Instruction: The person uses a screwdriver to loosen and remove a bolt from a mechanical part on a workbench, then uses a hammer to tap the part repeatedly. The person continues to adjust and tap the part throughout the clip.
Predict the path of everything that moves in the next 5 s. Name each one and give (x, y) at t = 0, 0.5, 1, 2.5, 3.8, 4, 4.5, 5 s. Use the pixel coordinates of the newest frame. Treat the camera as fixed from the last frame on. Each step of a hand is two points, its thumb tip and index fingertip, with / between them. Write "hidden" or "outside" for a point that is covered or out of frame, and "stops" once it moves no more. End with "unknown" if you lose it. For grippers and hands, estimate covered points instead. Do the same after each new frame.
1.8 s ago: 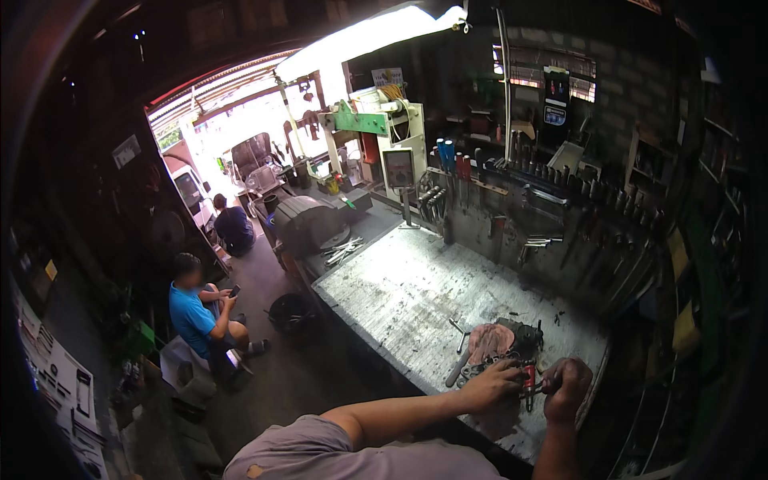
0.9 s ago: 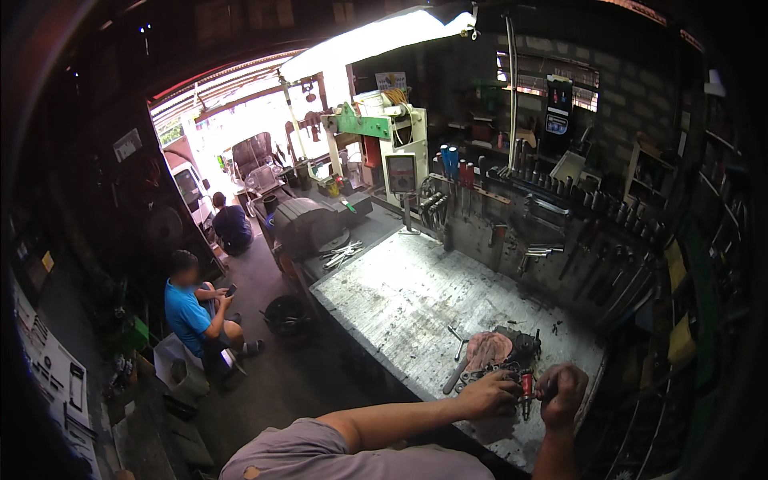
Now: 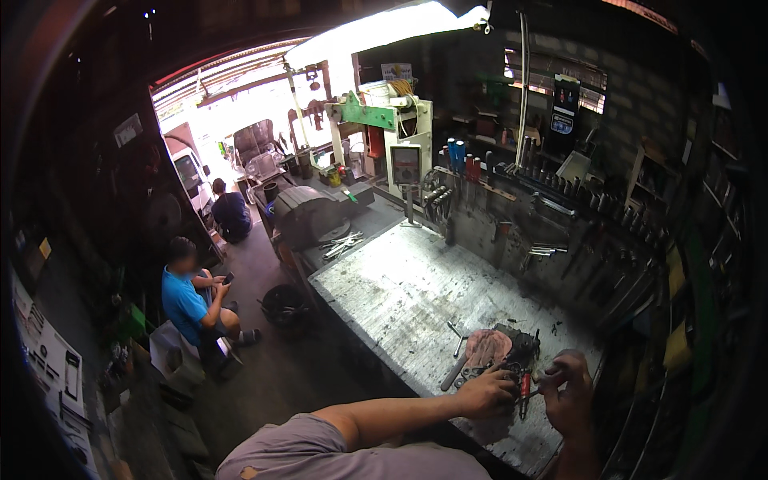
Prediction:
right hand: (538, 381)/(555, 356) (542, 396)/(559, 381) (534, 397)/(556, 386) (545, 394)/(571, 386) (529, 389)/(533, 382) (539, 386)/(541, 374) (538, 394)/(562, 383) (545, 396)/(565, 386)

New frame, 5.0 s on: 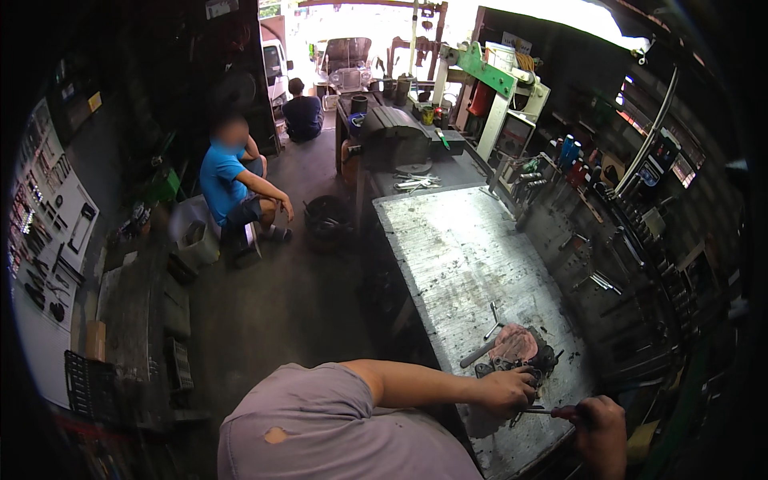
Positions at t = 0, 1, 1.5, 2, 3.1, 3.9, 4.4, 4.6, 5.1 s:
left hand: (511, 414)/(517, 409) (515, 413)/(518, 409) (514, 414)/(516, 409) (506, 414)/(519, 409) (507, 416)/(513, 409) (502, 414)/(512, 407) (509, 415)/(518, 408) (506, 414)/(530, 403) (492, 409)/(530, 371)
right hand: (561, 417)/(580, 416) (575, 421)/(588, 411) (570, 424)/(586, 417) (569, 420)/(587, 414) (561, 421)/(579, 422) (564, 416)/(578, 419) (572, 417)/(582, 406) (564, 407)/(568, 397) (562, 406)/(562, 389)

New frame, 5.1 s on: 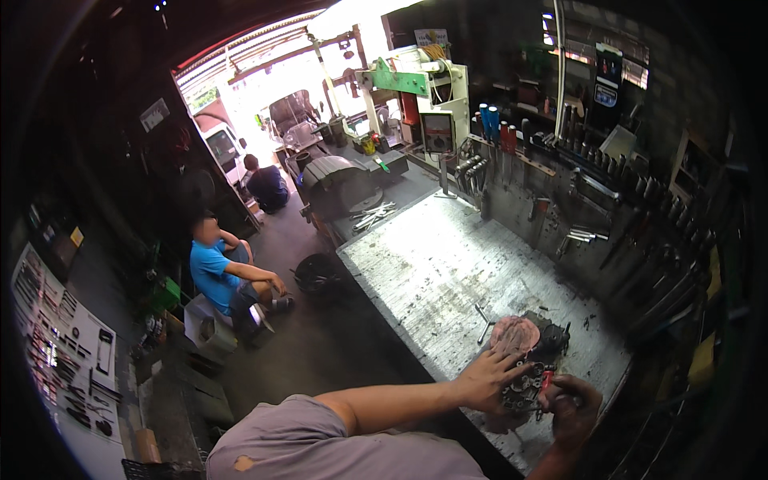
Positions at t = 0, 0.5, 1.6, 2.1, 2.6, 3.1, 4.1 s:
red-handled screwdriver: (552, 395) (546, 387) (548, 398) (538, 427) (548, 403) (520, 447) (596, 413)
left hand: (506, 411)/(531, 362) (499, 410)/(527, 362) (490, 402)/(525, 368) (494, 414)/(524, 374) (490, 408)/(528, 372) (488, 417)/(524, 378) (480, 397)/(521, 366)
right hand: (557, 399)/(555, 379) (540, 392)/(537, 378) (527, 415)/(528, 408) (514, 430)/(534, 426) (533, 416)/(532, 409) (502, 456)/(521, 443) (584, 406)/(584, 402)

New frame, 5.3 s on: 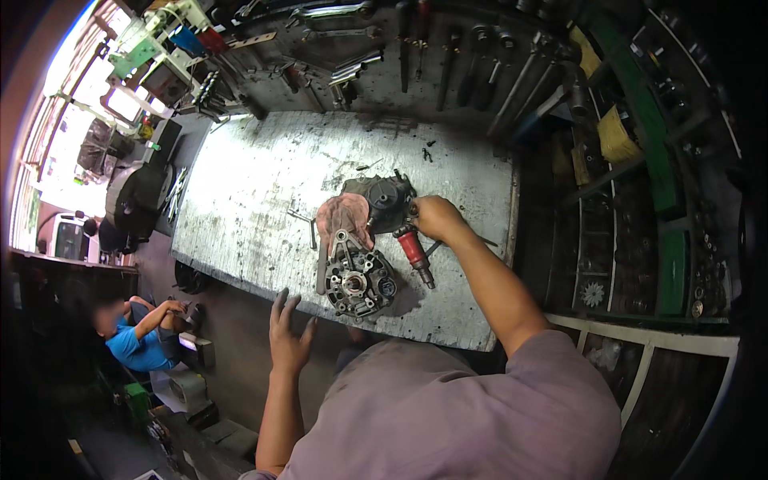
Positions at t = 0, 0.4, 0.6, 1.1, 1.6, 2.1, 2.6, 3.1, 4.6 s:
red-handled screwdriver: (462, 229) (453, 204) (481, 179) (444, 255) (386, 316) (367, 316) (381, 310) (379, 314) (359, 315)
metal crankcase half: (358, 280) (358, 280) (358, 280) (358, 280) (365, 272) (361, 260) (359, 257) (360, 259) (349, 282)
left hand: (311, 326)/(295, 301) (321, 337)/(303, 315) (307, 356)/(287, 339) (344, 327)/(305, 292) (383, 310)/(378, 285) (390, 294)/(394, 283) (386, 289)/(390, 281) (387, 294)/(390, 283) (388, 295)/(394, 272)
right hand: (416, 222)/(417, 210) (438, 201)/(444, 193) (468, 183)/(475, 176) (456, 204)/(426, 216) (420, 303)/(380, 282) (377, 309)/(360, 282) (376, 305)/(381, 280) (379, 319)/(374, 299) (365, 329)/(359, 298)

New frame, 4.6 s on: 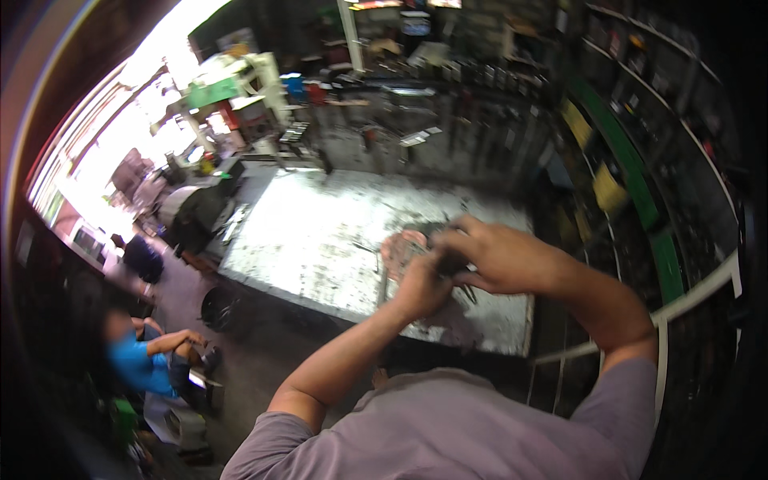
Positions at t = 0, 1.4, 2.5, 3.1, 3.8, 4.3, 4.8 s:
red-handled screwdriver: (449, 262) (472, 261) (472, 265) (472, 260) (475, 277) (467, 282) (477, 297)
left hand: (456, 276)/(459, 259) (458, 293)/(462, 281) (458, 291)/(462, 284) (449, 295)/(447, 257) (447, 301)/(430, 264) (447, 305)/(434, 266) (439, 314)/(441, 270)
right hand: (453, 272)/(450, 248) (467, 269)/(484, 244) (466, 270)/(483, 248) (465, 268)/(469, 249) (469, 249)/(459, 246) (460, 265)/(447, 263) (446, 294)/(433, 308)

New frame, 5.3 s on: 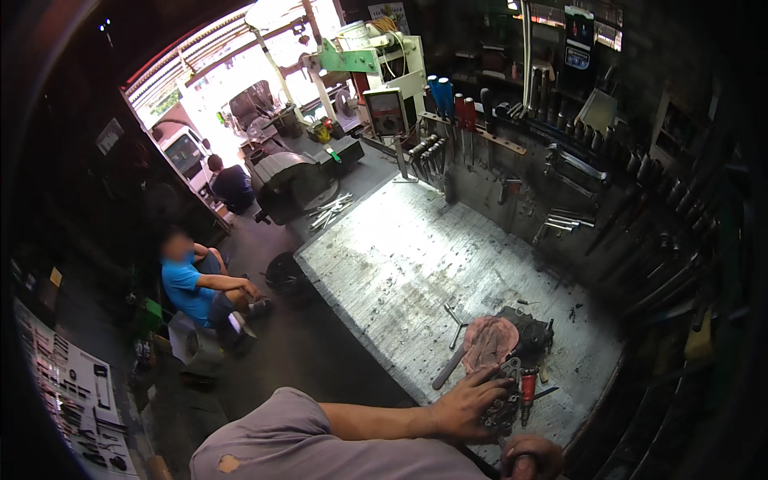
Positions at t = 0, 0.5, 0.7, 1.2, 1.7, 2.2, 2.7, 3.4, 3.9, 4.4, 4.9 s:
red-handled screwdriver: (521, 466) hidden hidden hidden outside (562, 408) (558, 379) stops
red air die grinder: (528, 389) (528, 389) (528, 389) (528, 389) (528, 389) (528, 389) (528, 389) (522, 373) (520, 366) (585, 392) (548, 458)
small grinder bit: (523, 302) (523, 302) (523, 302) (523, 302) (523, 302) (523, 302) (516, 329) (495, 388) (489, 403) (483, 419) (478, 433)
left hand: (493, 430)/(509, 389) (483, 430)/(512, 392) (482, 434)/(508, 395) (477, 436)/(500, 397) (464, 414)/(499, 371) (417, 415)/(417, 378) (350, 436)/(334, 409) (479, 399)/(496, 392) (418, 400)/(422, 391) (429, 419)/(435, 412) (474, 435)/(481, 428)
right hand: (523, 452)/(511, 456) (481, 477)/(492, 467) outside outside (538, 476)/(522, 478) (562, 362)/(571, 352) (524, 290)/(520, 287) (489, 410)/(511, 383) (519, 370)/(530, 350) (580, 399)/(614, 369) (538, 473)/(590, 447)

